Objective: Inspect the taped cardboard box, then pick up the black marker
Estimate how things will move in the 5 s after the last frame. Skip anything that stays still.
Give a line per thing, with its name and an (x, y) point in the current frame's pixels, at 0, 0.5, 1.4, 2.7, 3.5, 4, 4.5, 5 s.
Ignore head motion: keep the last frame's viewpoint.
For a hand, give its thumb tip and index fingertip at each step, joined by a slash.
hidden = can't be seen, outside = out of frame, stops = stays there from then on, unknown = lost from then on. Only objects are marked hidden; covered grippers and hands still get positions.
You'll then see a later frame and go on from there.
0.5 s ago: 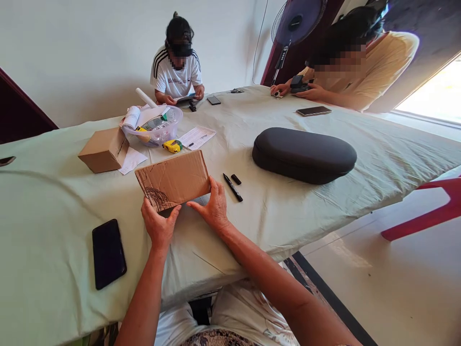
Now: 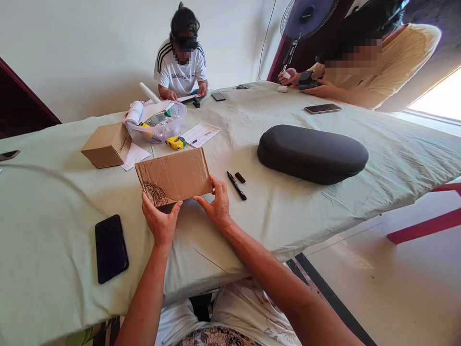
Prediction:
left hand: (181, 200)/(143, 191) (164, 200)/(134, 191) (185, 207)/(173, 189) (183, 206)/(165, 195) (177, 205)/(160, 192) stops
right hand: (193, 196)/(208, 175) (201, 200)/(204, 185) (189, 215)/(190, 216) (196, 196)/(208, 193) (197, 194)/(200, 191) (201, 193)/(200, 193) (199, 197)/(202, 196) (198, 197)/(201, 196)

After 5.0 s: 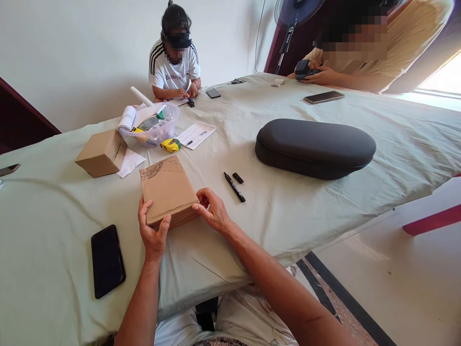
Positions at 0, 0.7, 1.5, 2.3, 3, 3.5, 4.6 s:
left hand: (168, 215)/(152, 202) (172, 212)/(143, 198) (176, 213)/(149, 198) (178, 213)/(153, 199) (175, 212)/(151, 198) (173, 213)/(151, 198) (166, 218)/(149, 199)
right hand: (192, 204)/(197, 202) (189, 216)/(192, 198) (194, 201)/(193, 189) (183, 211)/(194, 187) (193, 203)/(192, 186) (190, 209)/(193, 186) (203, 210)/(197, 191)

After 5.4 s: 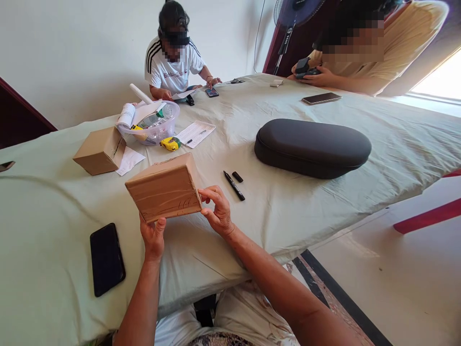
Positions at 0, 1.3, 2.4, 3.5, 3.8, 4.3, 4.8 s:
taped cardboard box with black scribbles: (165, 188) (165, 191) (183, 184) (172, 184) (179, 185) (176, 186) (175, 190)
left hand: (162, 216)/(149, 199) (152, 221)/(143, 198) unknown
right hand: (202, 211)/(197, 191) (202, 206)/(198, 191) (221, 181)/(221, 173) (203, 191)/(204, 177) (195, 198)/(209, 177) (185, 205)/(206, 177) (211, 189)/(210, 182)

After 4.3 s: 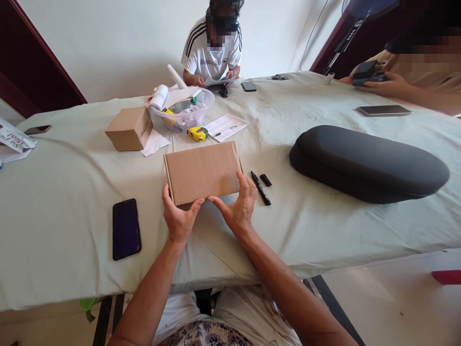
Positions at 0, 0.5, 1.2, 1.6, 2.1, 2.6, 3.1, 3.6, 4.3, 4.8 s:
taped cardboard box with black scribbles: (204, 174) (201, 178) (191, 176) (185, 176) (198, 177) (200, 179) (201, 177) (199, 177) stops
left hand: (202, 198)/(167, 182) (175, 191)/(164, 182) (159, 188)/(157, 187) (151, 189)/(153, 190) (172, 189)/(162, 177) (185, 197)/(157, 178) (198, 200)/(163, 185) (196, 199)/(160, 186) (178, 195)/(157, 186) (175, 194)/(159, 186)
right hand: (209, 195)/(237, 171) (241, 184)/(239, 178) (224, 188)/(225, 183) (218, 191)/(220, 192) (236, 184)/(233, 190) (233, 193)/(240, 190) (215, 194)/(241, 180) (233, 190)/(237, 184) (238, 196)/(238, 193) (234, 190)/(237, 185)

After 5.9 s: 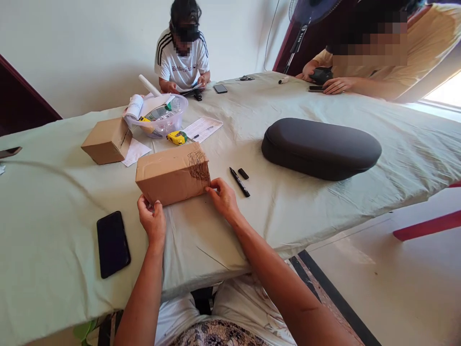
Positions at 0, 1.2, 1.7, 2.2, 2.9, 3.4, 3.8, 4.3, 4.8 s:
taped cardboard box with black scribbles: (173, 175) (178, 178) (183, 181) (180, 176) (181, 175) (180, 176) (173, 187) (173, 181) (162, 167)
left hand: (157, 201)/(148, 194) (167, 199)/(142, 191) (150, 200)/(151, 195) (154, 199)/(151, 195) (165, 199)/(152, 197) (161, 199)/(146, 194) (146, 202)/(130, 196) (154, 200)/(131, 188) (171, 198)/(156, 183)
right hand: (207, 188)/(210, 188) (213, 189)/(213, 179) (222, 181)/(220, 178) (213, 182)/(213, 181) (207, 187)/(216, 181) (212, 185)/(217, 183) (206, 196)/(212, 170) (202, 202)/(210, 185) (193, 198)/(195, 193)

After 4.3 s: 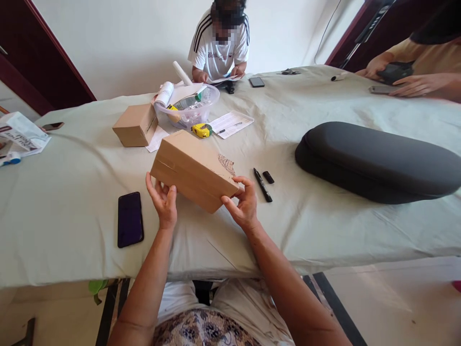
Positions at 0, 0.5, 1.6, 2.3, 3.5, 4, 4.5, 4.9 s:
taped cardboard box with black scribbles: (194, 171) (185, 155) (187, 155) (187, 157) (200, 157) (204, 156) (200, 156) (203, 163)
left hand: (174, 186)/(153, 171) (190, 187)/(177, 170) (192, 186)/(175, 168) (192, 188)/(171, 169) (205, 196)/(180, 173) (205, 197)/(181, 174) (195, 198)/(177, 174) (188, 199)/(178, 177)
right hand: (221, 196)/(232, 181) (212, 190)/(214, 187) (212, 189)/(212, 188) (209, 195)/(213, 187) (214, 195)/(219, 177) (214, 196)/(222, 178) (221, 194)/(218, 179) (219, 206)/(226, 174)

